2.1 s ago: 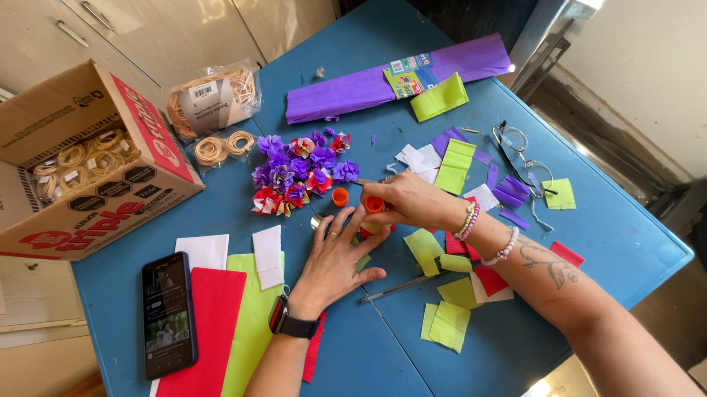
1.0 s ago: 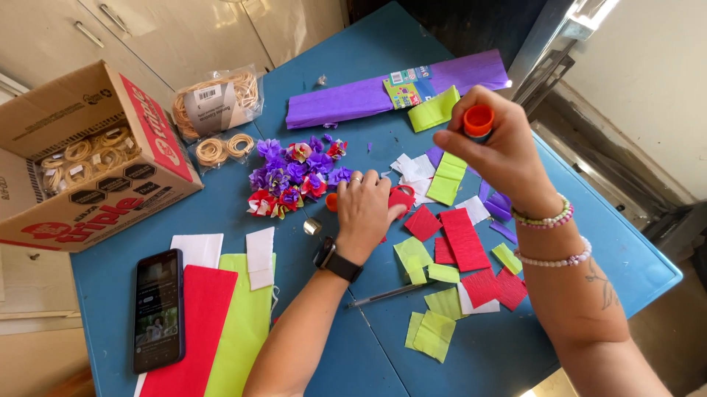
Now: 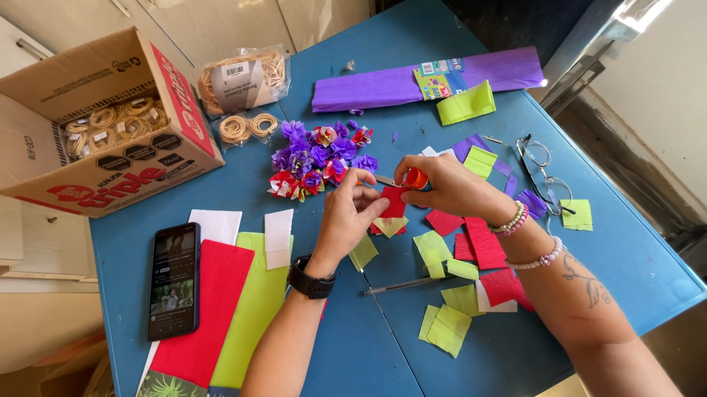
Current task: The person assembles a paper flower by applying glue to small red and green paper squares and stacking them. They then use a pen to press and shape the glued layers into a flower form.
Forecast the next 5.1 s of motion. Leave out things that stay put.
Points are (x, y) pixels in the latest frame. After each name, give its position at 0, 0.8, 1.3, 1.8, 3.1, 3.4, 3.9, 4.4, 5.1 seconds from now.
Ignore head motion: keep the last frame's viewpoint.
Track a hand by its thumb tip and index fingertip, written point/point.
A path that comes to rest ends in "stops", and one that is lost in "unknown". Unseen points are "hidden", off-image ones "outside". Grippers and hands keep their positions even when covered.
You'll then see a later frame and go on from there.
glue stick: (413, 179) (399, 192) (398, 192) (405, 187) (392, 195) (404, 176) (395, 190) (384, 203) (390, 205)
red paper square: (392, 201) (388, 216) (387, 217) (384, 201) (388, 216) (388, 217) (387, 216) (386, 221) (382, 220)
left hand: (387, 201)/(375, 185) (381, 212)/(376, 197) (381, 209)/(373, 198) (381, 204)/(375, 190) (381, 214)/(374, 195) (371, 211)/(375, 204) (405, 263)/(398, 225) (407, 268)/(401, 229) (408, 270)/(401, 229)
right hand: (401, 200)/(396, 183) (393, 211)/(386, 190) (391, 208)/(386, 189) (393, 208)/(390, 194) (392, 211)/(387, 188) (394, 196)/(398, 177) (383, 206)/(386, 191) (373, 217)/(372, 198) (380, 222)/(369, 203)

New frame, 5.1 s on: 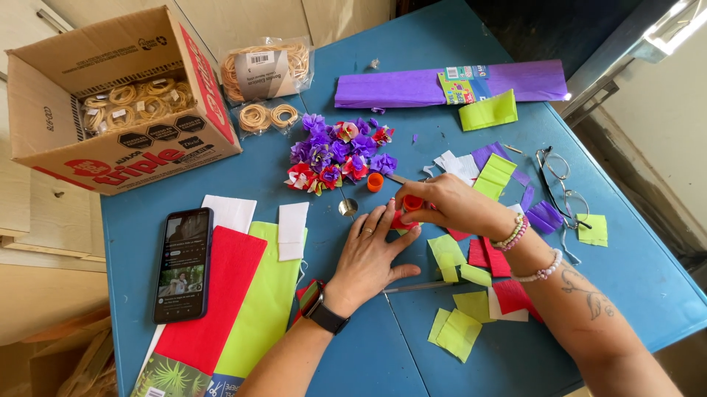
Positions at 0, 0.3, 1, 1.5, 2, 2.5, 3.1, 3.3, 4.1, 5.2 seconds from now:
glue stick: (412, 205) (411, 204) (462, 158) (544, 145) (508, 155) (510, 158) (430, 189) (422, 192) (410, 192) (404, 202)
stack of red and green paper squares: (402, 221) (404, 221) (424, 214) (424, 214) (424, 214) (424, 214) (424, 214) (424, 214) (424, 214) (409, 220)
green paper square: (445, 250) (445, 250) (445, 250) (445, 250) (450, 248) (458, 231) (406, 216) (403, 218) (406, 221) (403, 224)
left hand: (425, 272)/(418, 230) (424, 272)/(418, 231) (421, 257)/(416, 230) (436, 242)/(440, 248) (430, 243)/(452, 235) (455, 224)/(456, 228) (402, 206)/(396, 213) (398, 209)/(391, 214) (399, 216)/(399, 213) (410, 259)/(415, 230)
right hand: (401, 221)/(391, 202) (399, 219)/(392, 199) (453, 151)/(451, 140) (529, 121)/(540, 125) (471, 170)/(472, 151) (469, 175)/(471, 154) (414, 205)/(412, 189) (408, 208)/(406, 191) (407, 210)/(407, 191) (393, 211)/(394, 198)

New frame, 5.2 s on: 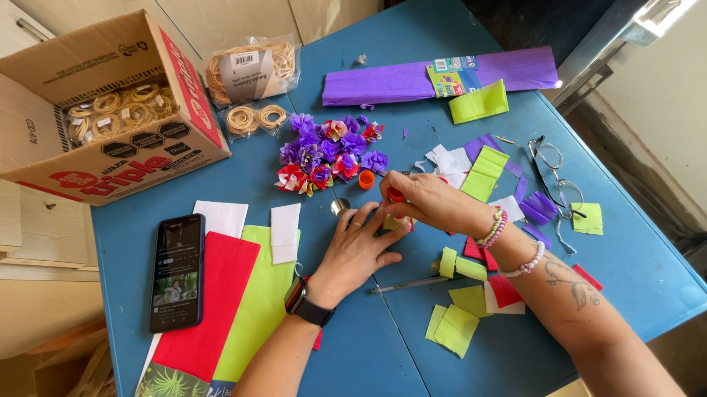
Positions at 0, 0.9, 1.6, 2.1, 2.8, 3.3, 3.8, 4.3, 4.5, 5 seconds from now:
glue stick: (394, 201) (394, 209) (448, 148) (496, 143) (576, 136) (495, 177) (520, 169) (450, 173) (423, 182) (417, 187)
red paper square: (457, 219) (457, 219) (457, 219) (457, 219) (464, 217) (471, 203) (500, 190) (417, 195) (397, 202) (399, 208)
left hand: (404, 258)/(407, 228) (405, 261)/(410, 231) (395, 238)/(407, 224) (369, 250)/(358, 242) (459, 222)/(458, 192) (466, 202)/(453, 195) (480, 222)/(465, 205) (415, 198)/(405, 181) (388, 201)/(381, 189) (390, 205)/(382, 197)
right hand: (384, 211)/(384, 197) (385, 222)/(385, 207) (442, 140)/(445, 131) (491, 127)/(500, 117) (520, 128)/(544, 130) (475, 220)/(462, 177) (502, 181)/(491, 178) (424, 192)/(420, 176) (405, 195)/(400, 181) (404, 201)/(400, 183)

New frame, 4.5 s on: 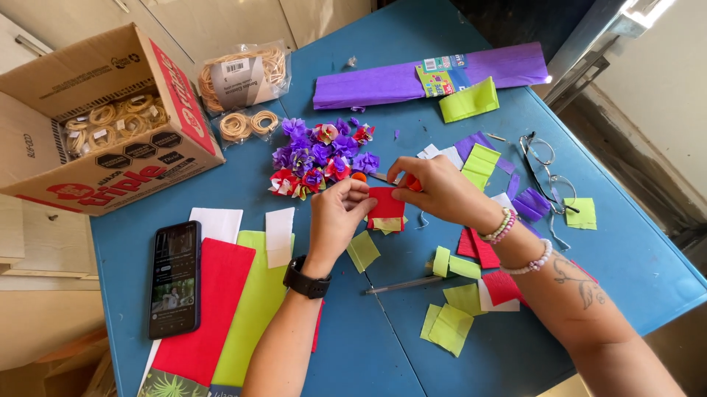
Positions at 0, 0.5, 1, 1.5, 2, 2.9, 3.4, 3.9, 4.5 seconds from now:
glue stick: (411, 182) (406, 187) (406, 189) (400, 192) (397, 195) (436, 154) (450, 161) (457, 167) (433, 201)
orange glue cap: (358, 178) (358, 178) (358, 178) (358, 178) (358, 178) (358, 178) (358, 178) (358, 178) (394, 200)
red paper square: (386, 203) (388, 208) (388, 211) (389, 214) (389, 214) (389, 213) (389, 213) (390, 222) (390, 222)
left hand: (377, 202)/(370, 190) (380, 206)/(372, 198) (380, 211)/(374, 201) (380, 218)/(371, 202) (381, 219)/(375, 201) (415, 256)/(392, 214) (411, 248)/(396, 217) (370, 195)/(352, 172) (410, 213)/(409, 189)
right hand: (393, 195)/(388, 182) (394, 201)/(390, 183) (396, 204)/(387, 185) (394, 203)/(386, 184) (393, 206)/(385, 186) (425, 169)/(415, 143) (434, 173)/(429, 155) (461, 179)/(463, 163) (432, 214)/(424, 186)

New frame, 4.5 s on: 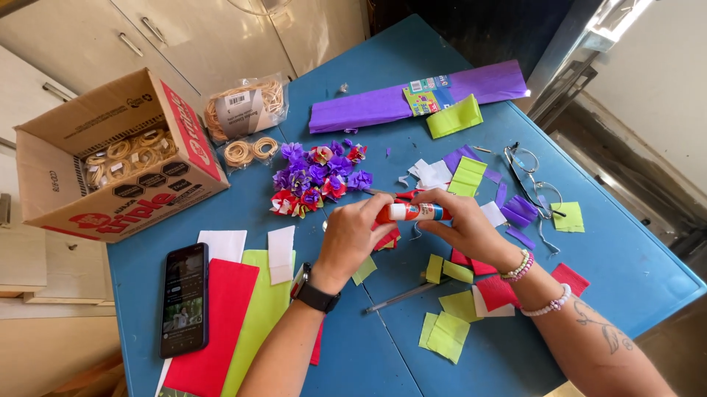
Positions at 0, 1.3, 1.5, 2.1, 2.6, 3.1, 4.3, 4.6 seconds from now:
glue stick: (418, 212) (448, 192) (457, 193) (426, 203) stops
orange glue cap: (383, 213) (426, 185) (431, 184) (428, 193) hidden hidden hidden hidden
stack of red and green paper squares: (388, 236) (386, 234) (387, 237) (374, 212) (365, 176) (361, 173) (350, 163) (349, 159)
red paper square: (388, 236) (387, 233) (388, 237) (373, 212) hidden hidden hidden hidden
ballpoint pen: (400, 297) (400, 297) (400, 297) (392, 292) (416, 149) (398, 162) (386, 175) (387, 178)
left hand: (399, 225)/(396, 202) (380, 238)/(381, 215) (384, 237)/(383, 229) (374, 209)/(369, 198) (367, 174)/(365, 162) (368, 173)/(363, 161) (326, 161)/(347, 144) (322, 162)/(346, 150)
right hand: (419, 224)/(410, 199) (451, 209)/(452, 188) (447, 209)/(448, 185) (392, 301)/(390, 297) (381, 181)/(382, 160) (374, 170)/(383, 175) (384, 181)/(379, 177) (383, 183)/(377, 178)

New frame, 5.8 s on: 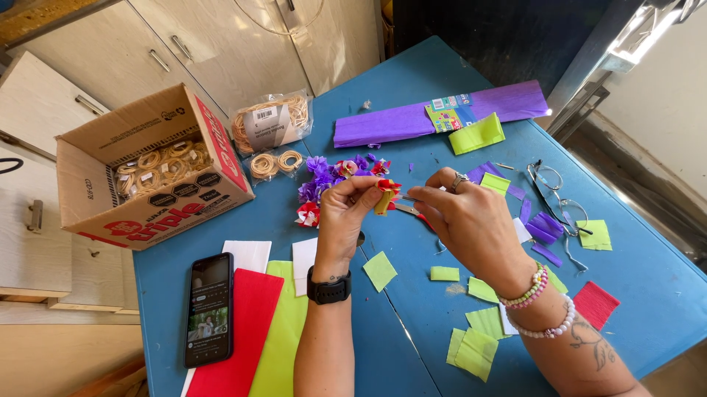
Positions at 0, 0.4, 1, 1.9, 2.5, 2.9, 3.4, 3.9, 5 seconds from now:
stack of red and green paper squares: (386, 194) (380, 187) (385, 194) (391, 189) (392, 195) (392, 198) (401, 190) stops
ballpoint pen: (418, 201) (433, 194) (460, 216) (467, 222) (466, 223) (470, 220) (488, 200) (486, 190) (478, 191)
left hand: (380, 188)/(382, 178) (371, 185)/(362, 172) (378, 187)/(370, 187) (386, 197)/(382, 177) (388, 198)/(383, 184) (387, 198)/(379, 187) (394, 200)/(388, 182) (394, 198)/(393, 186) (389, 195)/(385, 182)
right hand: (420, 202)/(409, 200) (435, 200)/(430, 179) (404, 209)/(391, 187) (408, 206)/(403, 181) (407, 210)/(398, 202) (408, 210)/(392, 186) (420, 189)/(407, 178) (424, 184)/(407, 176) (431, 187)/(412, 176)

